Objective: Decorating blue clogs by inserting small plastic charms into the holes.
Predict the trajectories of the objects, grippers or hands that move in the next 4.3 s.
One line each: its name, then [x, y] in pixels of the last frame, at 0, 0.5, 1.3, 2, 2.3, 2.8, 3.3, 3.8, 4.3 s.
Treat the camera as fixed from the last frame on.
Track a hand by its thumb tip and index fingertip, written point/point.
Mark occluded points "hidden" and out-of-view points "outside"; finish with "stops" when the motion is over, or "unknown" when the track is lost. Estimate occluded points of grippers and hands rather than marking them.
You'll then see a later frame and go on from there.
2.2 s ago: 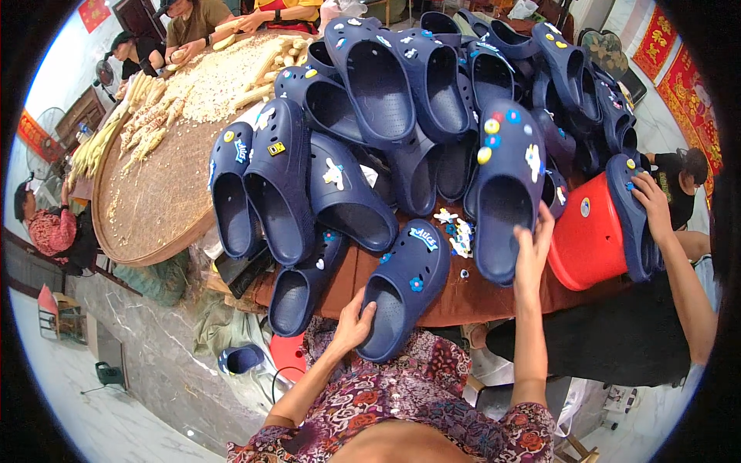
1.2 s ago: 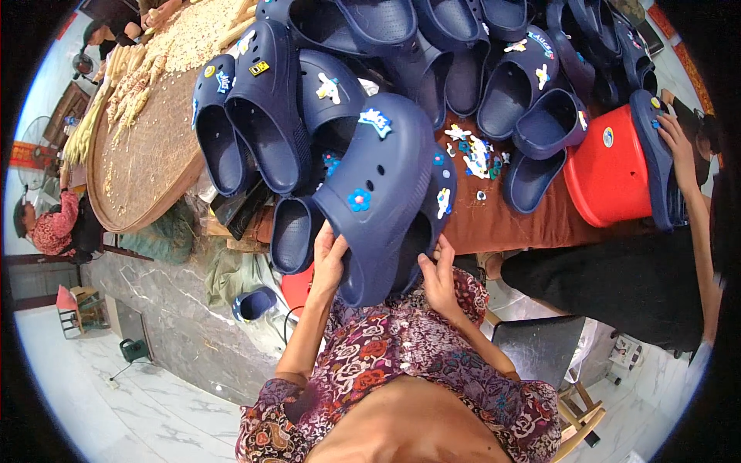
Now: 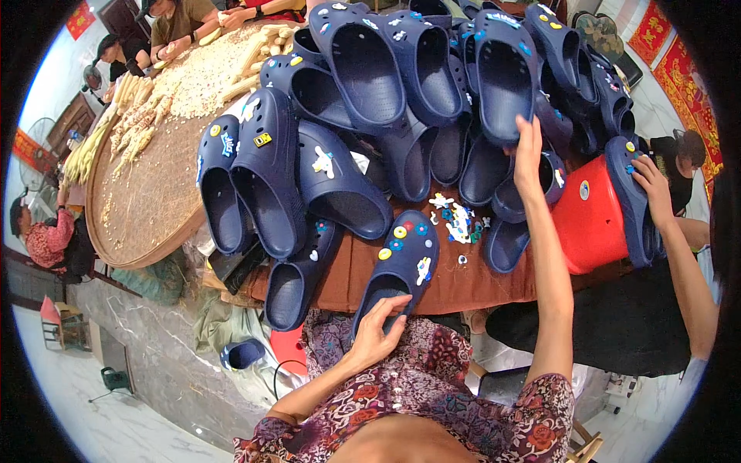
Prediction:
navy clog with Alice banner charm: [505, 75] [485, 78] [486, 103] hidden hidden hidden hidden hidden hidden
yellow ring charm: [401, 233] [401, 233] [401, 233] [401, 233] [401, 233] [401, 233] [401, 233] [394, 235] [434, 229]
small lilac charm: [428, 243] [428, 243] [428, 243] [425, 248] [425, 248] [427, 253] [422, 226] hidden hidden
left hand: [402, 317]/[408, 298] [401, 303]/[399, 283] [403, 275]/[407, 265] [403, 278]/[412, 265] [400, 280]/[411, 270] [401, 276]/[409, 268] [399, 274]/[403, 257] stops
right hand: [520, 117]/[521, 110] [504, 76]/[497, 80] [464, 186]/[465, 175] [422, 249]/[434, 238] [425, 247]/[433, 244] [424, 256]/[428, 250] [428, 234]/[427, 223] [400, 247]/[400, 234] [435, 239]/[439, 229]

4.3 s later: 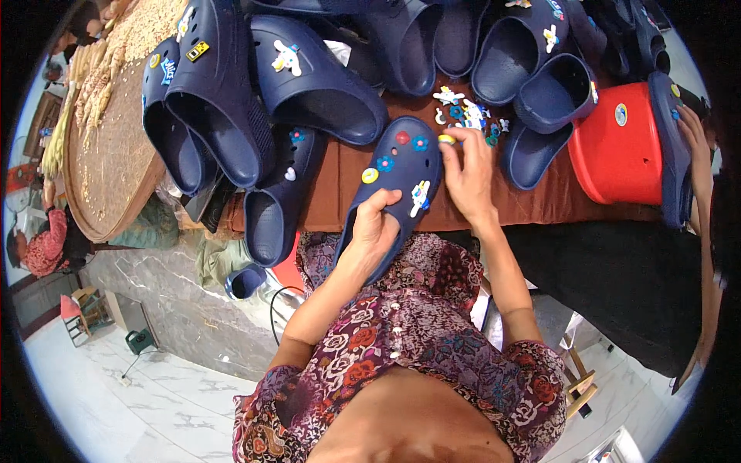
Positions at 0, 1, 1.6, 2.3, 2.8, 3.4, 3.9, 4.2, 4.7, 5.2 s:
blue flower charm: [384, 163] [384, 163] [384, 163] [385, 171] [456, 142] hidden hidden hidden hidden hidden
blue flower charm: [419, 144] [419, 144] [419, 144] [419, 144] [419, 144] [421, 142] [450, 130] hidden hidden hidden
left hand: [398, 194]/[404, 165] [375, 183]/[391, 166] [372, 181]/[392, 166] [379, 188]/[395, 166] [372, 179]/[394, 161] [400, 201]/[411, 164] stops
right hand: [444, 145]/[448, 133] [464, 126]/[482, 109] [460, 113]/[464, 95] [396, 173]/[394, 157] [464, 140]/[471, 130] [417, 139]/[426, 117] [451, 135]/[452, 121] [424, 141]/[421, 118] [406, 149]/[408, 131] [404, 141]/[409, 113]

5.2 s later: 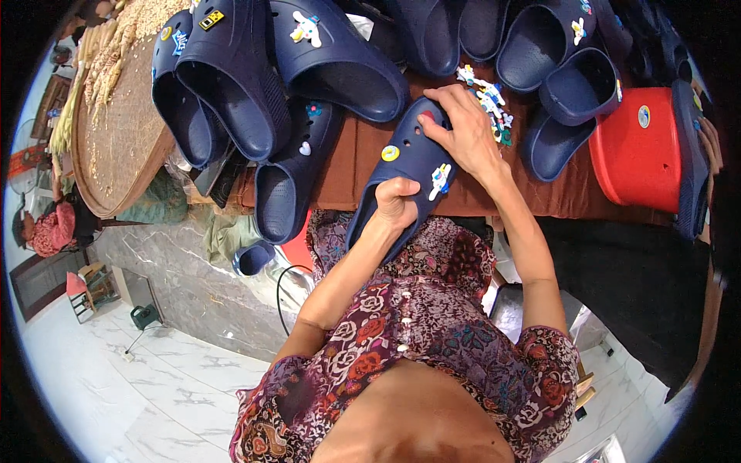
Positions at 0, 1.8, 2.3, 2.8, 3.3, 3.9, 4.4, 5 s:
navy clog with red and yellow charms: [411, 169] [413, 168] [421, 160] [475, 126] [602, 25] outside [590, 11] [590, 11]
left hand: [415, 188]/[430, 141] [415, 179]/[429, 145] [416, 162]/[423, 147] [459, 120]/[476, 103] [414, 182]/[425, 161] [398, 179]/[407, 160] [376, 174]/[384, 150] [312, 183]/[301, 172]
right hand: [424, 122]/[431, 93] [424, 121]/[428, 96] [478, 162]/[488, 150] [448, 209]/[463, 186] [603, 71]/[604, 67] [604, 22]/[609, 29] [437, 132]/[433, 121] [401, 146]/[404, 126]

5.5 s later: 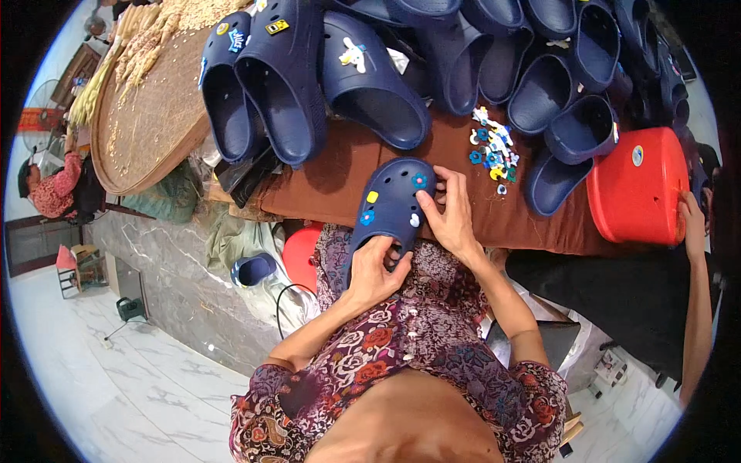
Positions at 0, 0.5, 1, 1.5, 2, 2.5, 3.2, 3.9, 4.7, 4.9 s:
navy clog with white heart charm: [388, 218] [420, 210] [420, 212] [421, 207] [410, 211] [403, 214] [392, 220] [394, 224] [388, 225] [387, 224]
white cartoon dog charm: hidden hidden [499, 139] [500, 145] [499, 145] [462, 162] [428, 187] [433, 205] [430, 201] [428, 200]
left hand: [408, 256]/[397, 243] [443, 247]/[431, 230] [423, 205]/[430, 195] [427, 214]/[431, 192] [419, 222]/[423, 200] [419, 225]/[424, 206] [416, 228]/[420, 206] [419, 245]/[420, 210] stops
right hand: [421, 194]/[437, 169] [472, 174]/[477, 163] [500, 149]/[504, 140] [495, 148]/[504, 138] [502, 144]/[503, 141] [476, 159]/[470, 154] [432, 190]/[432, 172] [432, 209]/[427, 172] [421, 199]/[428, 180] [421, 200]/[429, 182]

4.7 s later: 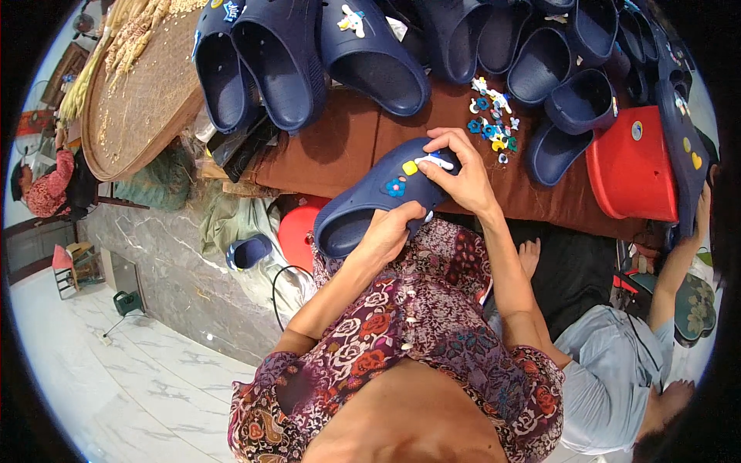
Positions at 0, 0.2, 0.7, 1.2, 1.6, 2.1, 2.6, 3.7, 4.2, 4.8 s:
navy clog with white heart charm: [388, 194] [387, 193] [392, 194] [389, 191] [389, 193] [397, 184] stops
blue flower charm: [489, 131] [489, 131] [489, 131] [489, 131] [489, 131] [489, 131] [491, 132] [432, 168] [432, 169] [434, 174]
white cartoon dog charm: [434, 162] [433, 162] [409, 139] stops
left hand: [422, 210]/[419, 179] [422, 209]/[418, 179] [405, 202]/[408, 174] [401, 198]/[407, 170] [404, 199]/[408, 174] [400, 193]/[404, 167] [402, 189]/[405, 164] [401, 172]/[411, 156] [407, 182]/[416, 163] [406, 194]/[416, 172]
right hand: [422, 167]/[428, 148] [422, 168]/[429, 150] [454, 148]/[452, 137] [427, 169]/[433, 151] [431, 162]/[435, 151] [468, 169]/[468, 163] [490, 141]/[495, 125] [437, 169]/[439, 159] [435, 169]/[440, 171] [436, 171]/[449, 165]

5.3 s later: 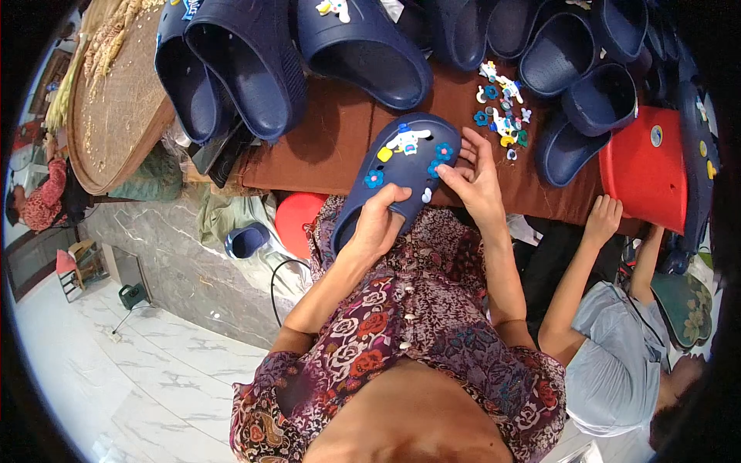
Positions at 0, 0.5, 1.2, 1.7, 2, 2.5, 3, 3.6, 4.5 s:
small round white and black charm: [512, 154] [512, 154] [512, 154] [512, 154] [512, 154] [512, 154] [512, 154] [512, 154] [446, 182]
left hand: [405, 190]/[413, 162] [408, 196]/[413, 171] [409, 192]/[410, 168] [414, 195]/[410, 172] [412, 188]/[407, 169] [390, 178]/[405, 177] [392, 178]/[400, 170] stops
right hand: [437, 168]/[464, 131] [435, 169]/[453, 126] [434, 175]/[438, 156] [442, 172]/[446, 156] [453, 184]/[456, 173] [419, 200]/[422, 183] [417, 201]/[417, 184] [428, 195]/[430, 181] [444, 186]/[448, 175]

